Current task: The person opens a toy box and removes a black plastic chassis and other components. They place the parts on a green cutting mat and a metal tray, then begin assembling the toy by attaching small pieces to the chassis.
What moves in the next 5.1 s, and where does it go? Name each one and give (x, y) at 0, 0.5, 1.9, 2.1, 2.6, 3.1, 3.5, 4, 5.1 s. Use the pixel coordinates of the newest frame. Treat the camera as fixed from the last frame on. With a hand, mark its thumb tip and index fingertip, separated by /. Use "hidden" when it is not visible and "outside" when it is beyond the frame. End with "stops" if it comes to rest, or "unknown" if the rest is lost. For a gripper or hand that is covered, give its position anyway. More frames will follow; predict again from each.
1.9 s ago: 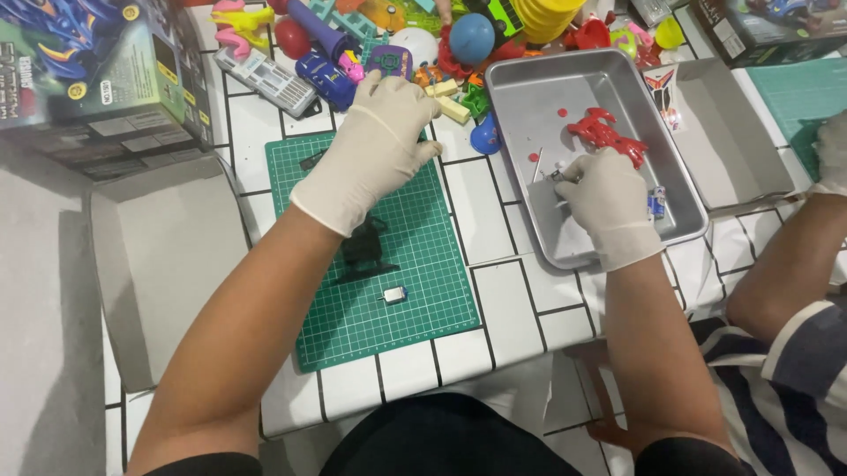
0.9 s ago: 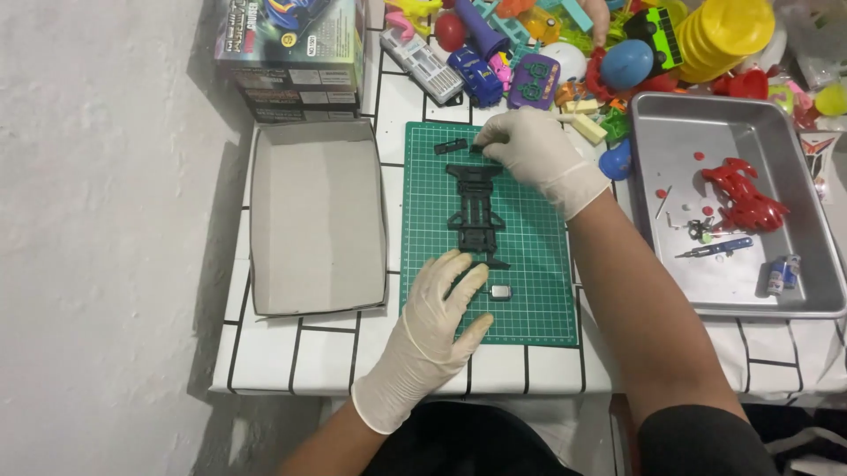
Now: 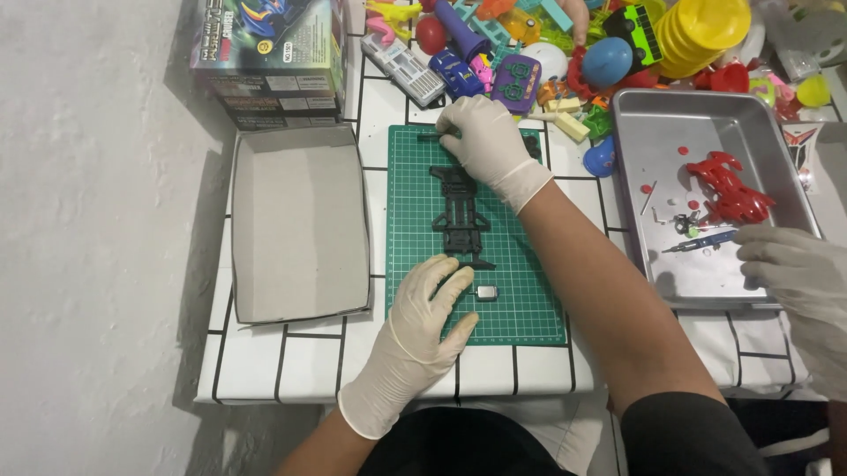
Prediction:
tiny black plastic latch: (683, 222) (683, 222) (687, 220) (696, 227) (470, 159) hidden hidden hidden hidden
small metal contact: hidden hidden hidden hidden (666, 219) (666, 219) (666, 219) (661, 221) (473, 275)
right hand: (444, 141)/(443, 136) (441, 138)/(437, 136) (697, 231)/(698, 241) (708, 228)/(701, 236) (484, 162)/(484, 169) (667, 186)/(647, 179) (698, 216)/(686, 221) (675, 226)/(668, 227) (488, 284)/(474, 278)

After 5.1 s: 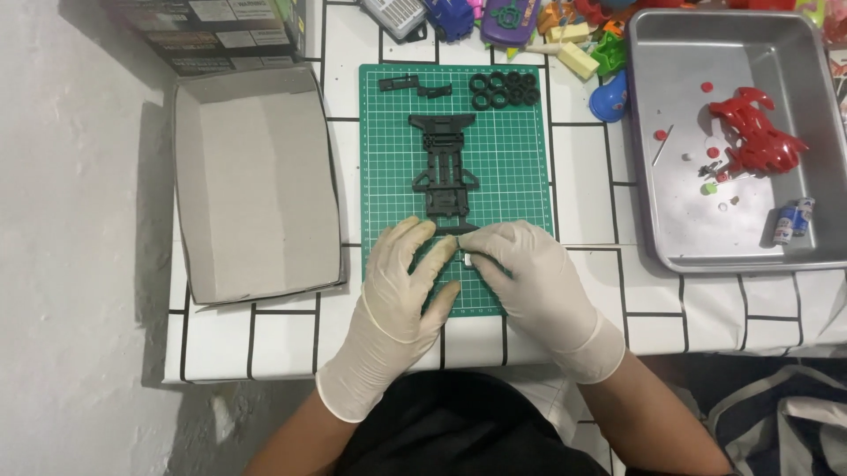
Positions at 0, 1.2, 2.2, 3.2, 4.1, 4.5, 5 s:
small silver motor: (468, 259) (468, 259) (468, 259) (468, 259) (483, 276) (484, 276) (495, 281)
small metal contact: (459, 242) (475, 253) stops
L-shaped metal contact: hidden hidden (723, 167) (454, 247) (468, 267) (465, 251) (464, 250)
left hand: (458, 281)/(453, 239) (455, 273)/(455, 241) (454, 275)/(457, 242) (454, 280)/(447, 234) (465, 291)/(467, 251) stops
right hand: (475, 252)/(460, 245) (713, 201)/(709, 164) (741, 167)/(720, 173) (509, 251)/(496, 241) (489, 287)/(489, 266) (492, 284)/(487, 263) (502, 288)/(495, 265)

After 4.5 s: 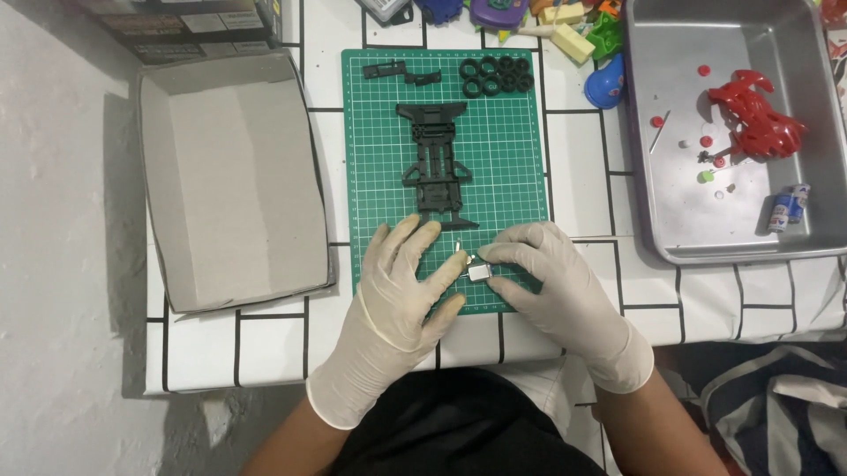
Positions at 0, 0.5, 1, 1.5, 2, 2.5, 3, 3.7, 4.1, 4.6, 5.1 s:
small silver motor: (479, 272) (490, 278) (502, 279) (501, 257) (485, 248) stops
pair of thin metal axles: (659, 131) (659, 131) (659, 131) (659, 131) (659, 131) (659, 131) (659, 131) (661, 135) (688, 128) (477, 298) (440, 309)
L-shaped metal contact: (459, 249) (458, 247) (458, 247) (451, 268) (451, 247) hidden hidden (454, 249) stops
left hand: (466, 294)/(466, 254) (463, 290)/(460, 252) (458, 286)/(454, 254) (455, 281)/(454, 244) (470, 281)/(468, 252) (464, 258)/(460, 252) (465, 262)/(465, 248) (453, 259)/(456, 246) (448, 260)/(447, 238) (495, 345)/(467, 250) (468, 340)/(429, 266)
right hand: (487, 281)/(481, 259) (498, 285)/(490, 262) (504, 291)/(500, 268) (505, 269)/(506, 251) (490, 261)/(496, 229) (740, 198)/(731, 169) (746, 176)/(740, 176) (667, 137)/(669, 135) (695, 135)/(683, 118) (476, 297)/(486, 282) (439, 309)/(450, 297)

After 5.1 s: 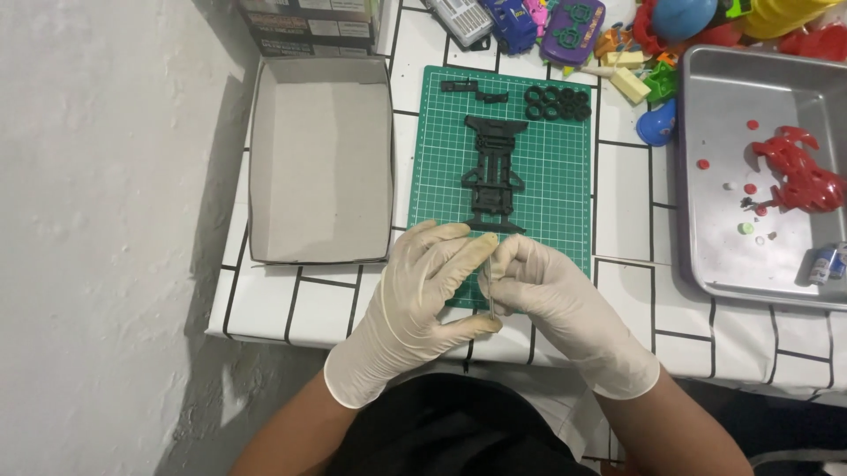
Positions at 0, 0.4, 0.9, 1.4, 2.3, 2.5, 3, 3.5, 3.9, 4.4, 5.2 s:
red toy car body shell: (799, 171) (799, 171) (799, 171) (799, 171) (799, 171) (799, 171) (799, 171) (799, 171) (763, 170) (749, 165) (552, 168)
metal tray: (776, 176) (776, 176) (776, 176) (776, 176) (776, 176) (776, 176) (776, 176) (776, 194) (741, 188) stops
pair of thin metal axles: (491, 284) (471, 262) (437, 224) (442, 220) (445, 218) stops
left hand: (510, 320)/(489, 244) (491, 296)/(465, 224) (456, 246)/(424, 195) (457, 246)/(422, 191) (462, 241)/(450, 209) (459, 240)/(450, 210) (456, 239)/(452, 213) (455, 241)/(452, 213) (455, 242)/(452, 211) (460, 244)/(443, 192) (465, 251)/(447, 197)
right hand: (485, 290)/(499, 279) (518, 251)/(520, 222) (608, 221)/(612, 200) (613, 226)/(615, 206) (612, 226)/(617, 208) (647, 228)/(650, 211) (777, 240)/(794, 231) (660, 257)/(670, 267) (767, 197)/(771, 175) (750, 192)/(774, 181) (566, 181)/(576, 157)

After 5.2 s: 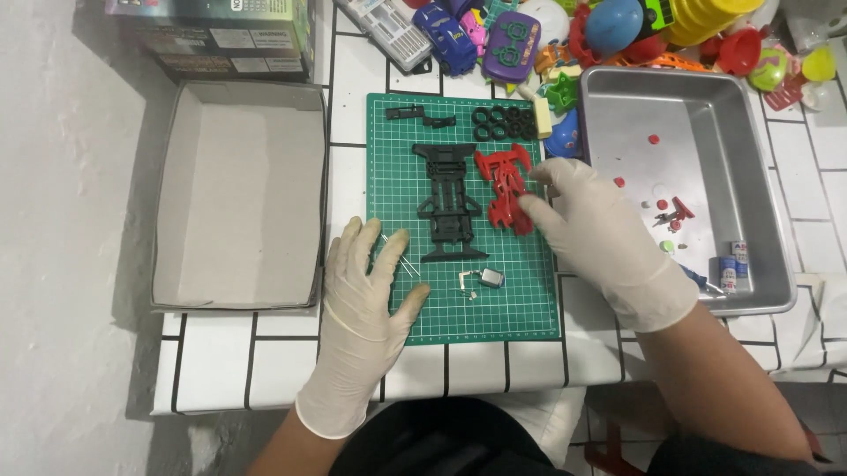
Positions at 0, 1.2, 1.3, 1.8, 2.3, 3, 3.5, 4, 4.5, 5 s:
small red plastic spoiler: (676, 212) (692, 209) (693, 209) (649, 190) (532, 187) stops
small red roller: (662, 205) (662, 205) (662, 205) (662, 205) (662, 205) (662, 205) (662, 205) (656, 196) (652, 194) (612, 110)
small red roller: (675, 226) (675, 226) (675, 226) hidden hidden (677, 223) (675, 200) hidden hidden hidden
left hand: (429, 283)/(405, 231) (452, 249)/(452, 209) (453, 243)/(452, 206) (453, 249)/(452, 218) (451, 250)/(447, 218) stops
right hand: (523, 203)/(529, 176) (644, 213)/(628, 188) (709, 219)/(675, 196) (647, 198)/(627, 196) (536, 178)/(540, 183) (697, 229)/(681, 237) (689, 209)/(671, 212) (678, 210)/(670, 214) (674, 198)/(653, 196) (665, 204)/(653, 204)

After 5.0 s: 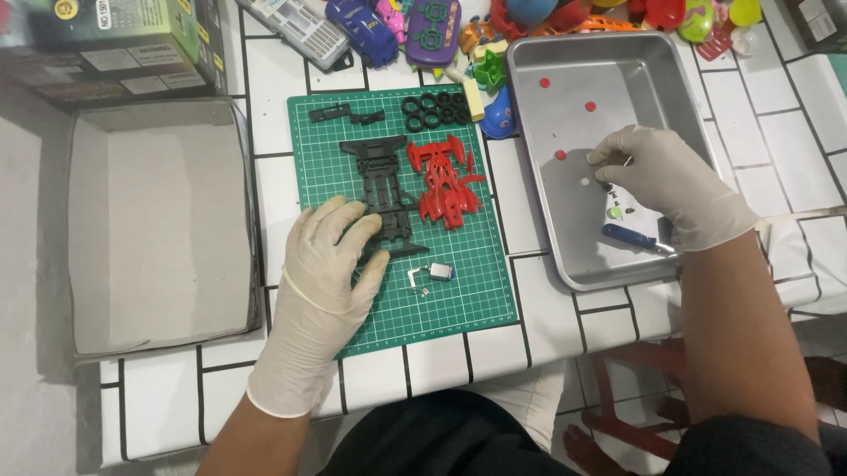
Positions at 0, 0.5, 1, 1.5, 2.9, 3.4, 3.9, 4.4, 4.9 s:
small red roller: (590, 106) (590, 106) (583, 99) (545, 82) (557, 159) (353, 182) (276, 200) (290, 199) (290, 199)
small red roller: (560, 155) (560, 155) (560, 155) (560, 155) (557, 159) (355, 182) (270, 204) (260, 204) (260, 204)
small red roller: (544, 83) (544, 83) (544, 83) (542, 82) (559, 157) (389, 166) (312, 186) (297, 193) (274, 203)
small red roller: hidden hidden hidden hidden hidden (389, 166) (311, 186) hidden hidden
left hand: (384, 249)/(377, 222) (383, 247)/(376, 224) (381, 246)/(374, 223) (378, 245)/(374, 224) (362, 236)/(350, 202) (251, 239)/(239, 175) (264, 229)/(246, 169) (267, 227)/(246, 169) (316, 229)/(307, 205)
right hand: (607, 172)/(596, 173) (603, 113)/(591, 93) (587, 105)/(589, 99) (544, 92)/(539, 79) (564, 168)/(557, 158) (399, 169)/(388, 161) (327, 179)/(313, 177) (317, 165)/(300, 162) (366, 216)/(273, 141)

